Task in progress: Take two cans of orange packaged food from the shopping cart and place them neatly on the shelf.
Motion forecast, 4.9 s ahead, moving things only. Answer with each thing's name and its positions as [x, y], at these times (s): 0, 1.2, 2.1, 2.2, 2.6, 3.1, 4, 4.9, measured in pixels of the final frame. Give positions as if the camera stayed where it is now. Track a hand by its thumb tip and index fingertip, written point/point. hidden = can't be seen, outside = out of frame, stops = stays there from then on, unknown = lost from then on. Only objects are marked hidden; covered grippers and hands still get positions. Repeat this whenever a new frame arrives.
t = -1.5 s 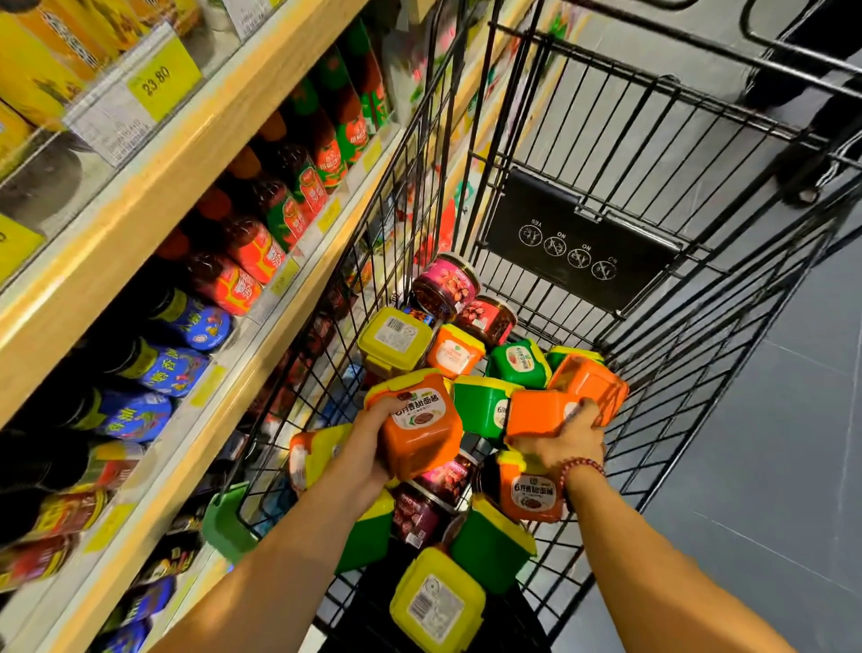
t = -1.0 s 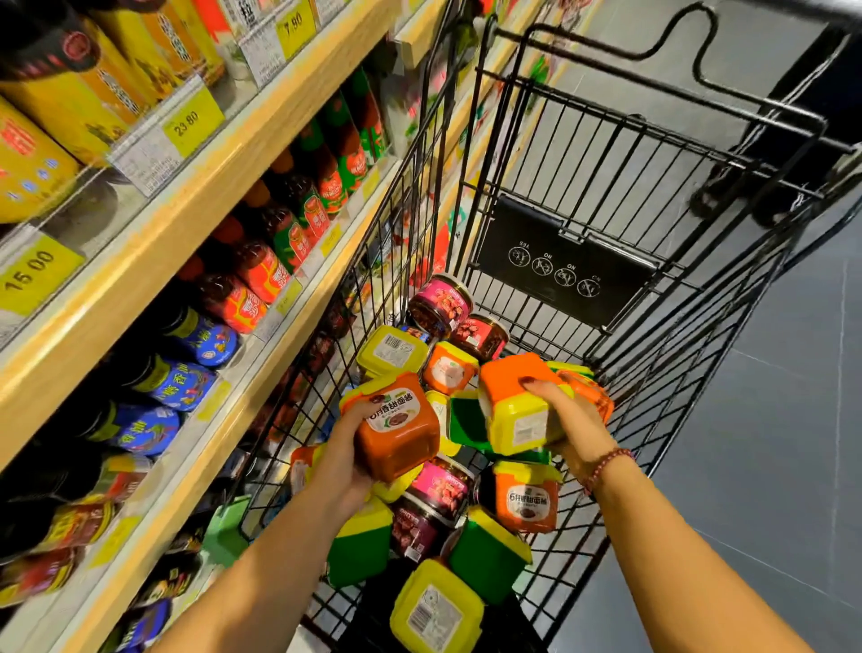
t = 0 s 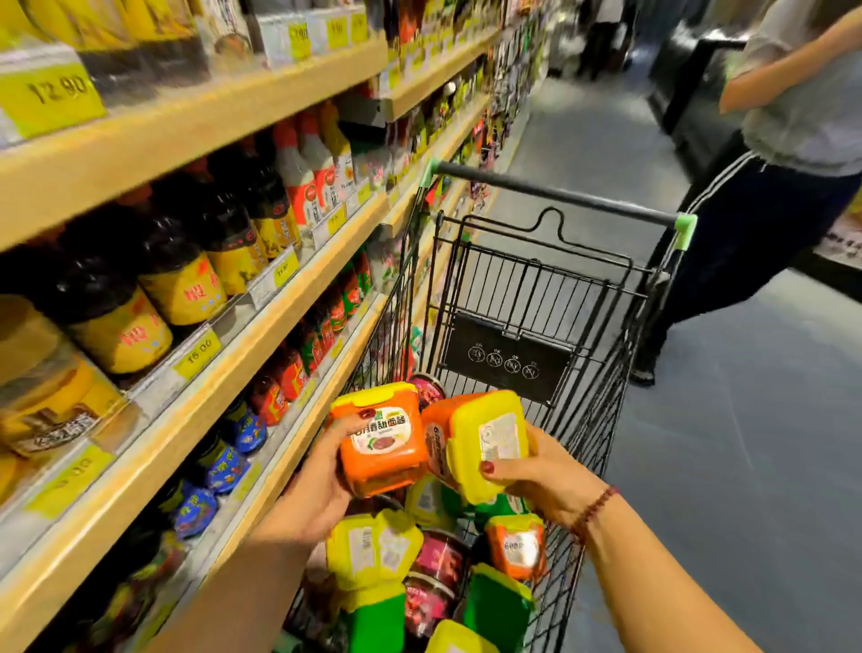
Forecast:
orange sauce tub with yellow lid: [475, 443] outside hidden hidden hidden hidden hidden hidden
right hand: [477, 477]/[470, 435] outside unknown

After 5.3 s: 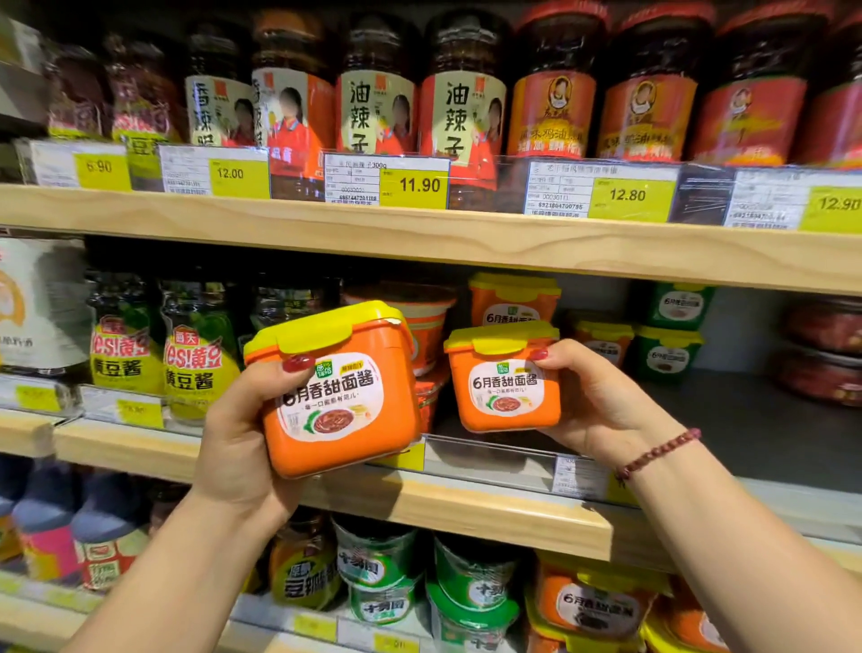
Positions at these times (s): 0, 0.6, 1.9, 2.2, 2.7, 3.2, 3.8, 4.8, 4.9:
orange sauce tub with yellow lid: [337, 390] [353, 397] [437, 367] [486, 366] [519, 344] [527, 331] [516, 330] stops
orange sauce tub with yellow lid: [505, 377] [499, 380] [511, 415] [508, 424] stops
left hand: [321, 387]/[344, 354] [323, 367]/[364, 363] [412, 358]/[434, 328] [476, 362]/[475, 314] [516, 324]/[431, 303] [499, 316]/[495, 336] [471, 366]/[461, 347] [492, 388]/[461, 346] [489, 386]/[461, 346]
right hand: [526, 368]/[501, 347] [508, 369]/[504, 346] [546, 420]/[542, 358] [525, 408]/[503, 344] [550, 376]/[535, 337] [540, 363]/[545, 311] [524, 362]/[533, 339] [528, 369]/[527, 357] [529, 368]/[523, 355]

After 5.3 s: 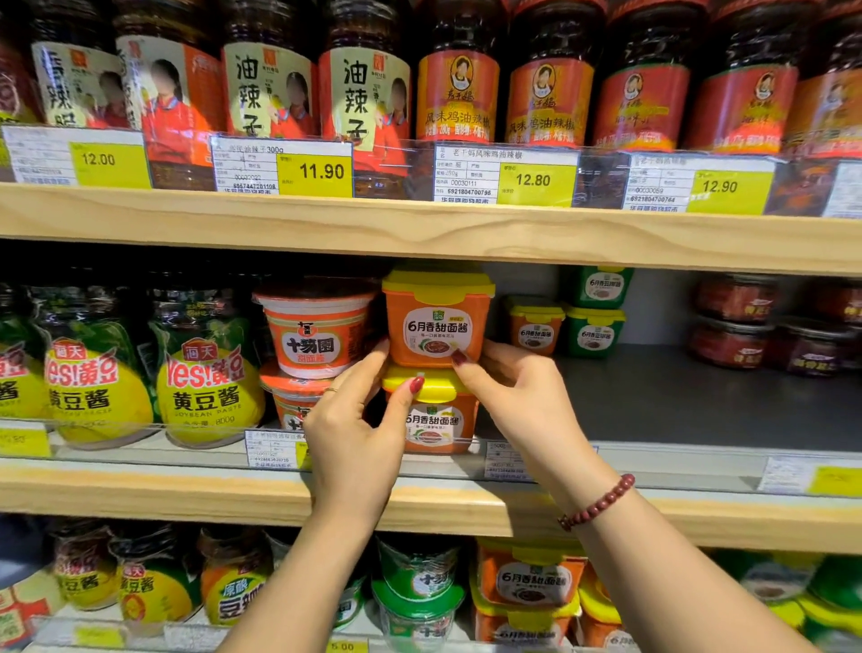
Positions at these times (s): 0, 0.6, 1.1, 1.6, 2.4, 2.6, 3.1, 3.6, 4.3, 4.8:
left hand: [414, 380]/[389, 342] [607, 472]/[605, 437] outside outside outside outside outside outside outside outside
right hand: [455, 358]/[451, 343] [677, 489]/[693, 454] outside unknown

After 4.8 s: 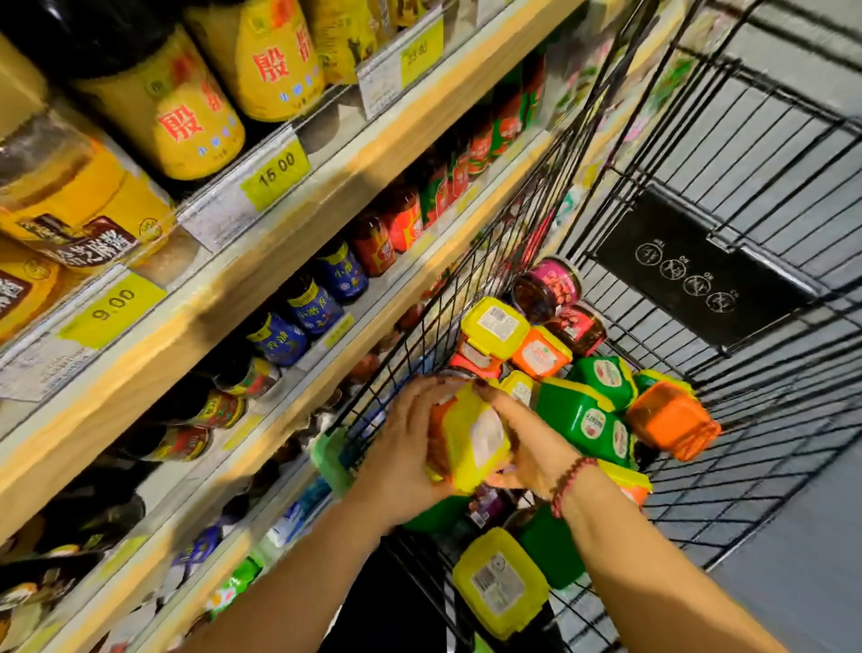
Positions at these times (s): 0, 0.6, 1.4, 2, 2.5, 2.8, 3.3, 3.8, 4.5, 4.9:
orange sauce tub with yellow lid: [466, 438] [434, 431] [434, 420] [430, 420] [407, 424] [388, 422] [419, 450] outside outside hidden
orange sauce tub with yellow lid: [492, 334] [492, 334] [496, 351] [472, 353] [471, 352] [479, 389] [535, 470] [609, 649] outside outside
left hand: [473, 479]/[448, 381] [444, 449]/[422, 411] [454, 446]/[424, 397] [449, 441]/[418, 401] [413, 442]/[400, 406] [388, 460]/[411, 417] [401, 492]/[433, 427] outside unknown
right hand: [473, 383]/[473, 405] [527, 349]/[525, 358] [501, 343]/[530, 347] [461, 351]/[508, 308] [460, 382]/[484, 325] [476, 393]/[500, 360] [542, 491]/[543, 440] outside/[602, 592] outside unknown

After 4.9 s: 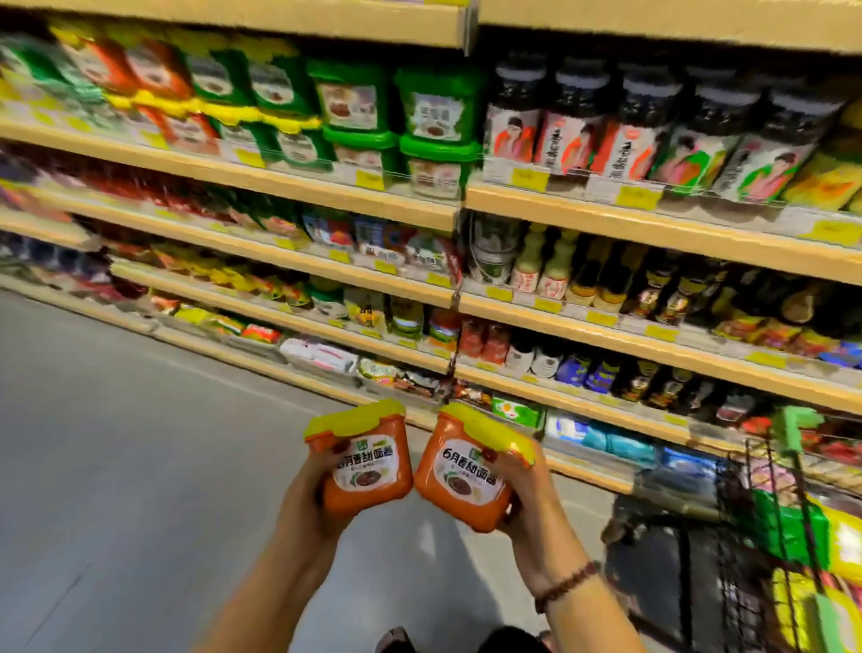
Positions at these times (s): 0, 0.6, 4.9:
orange sauce tub with yellow lid: [361, 458] [132, 288] hidden
orange sauce tub with yellow lid: [473, 467] [270, 279] outside
left hand: [350, 450]/[369, 426] [129, 291]/[139, 265] unknown
right hand: [484, 464]/[476, 424] [254, 268]/[284, 251] outside

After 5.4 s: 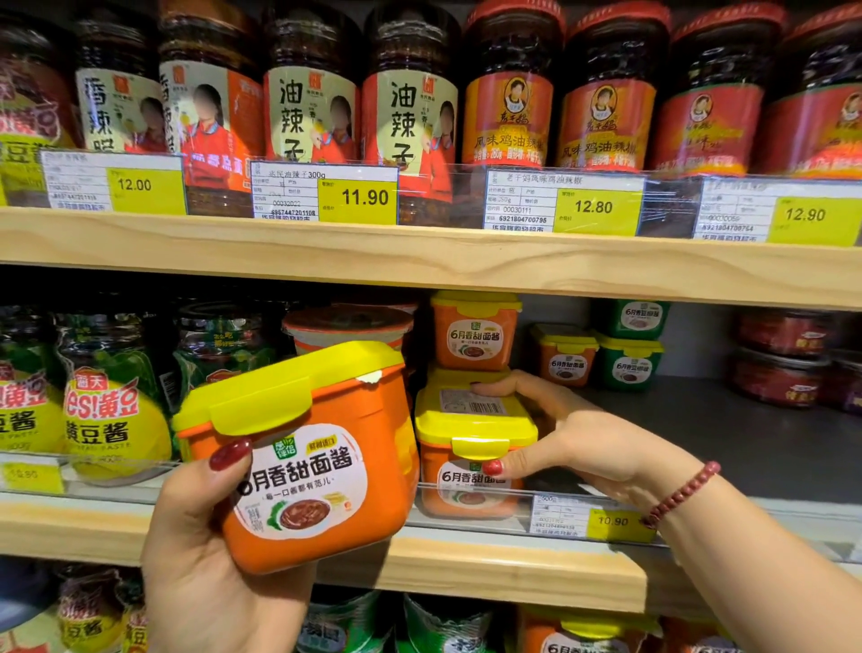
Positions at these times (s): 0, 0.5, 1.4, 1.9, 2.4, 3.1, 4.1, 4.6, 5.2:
orange sauce tub with yellow lid: hidden [323, 450] [476, 363] [477, 358] [479, 354] [472, 356] hidden hidden hidden
right hand: [490, 475]/[469, 395] [487, 470]/[467, 395] [504, 418]/[500, 348] [491, 397]/[494, 345] [498, 399]/[495, 369] [758, 614]/[752, 541] unknown

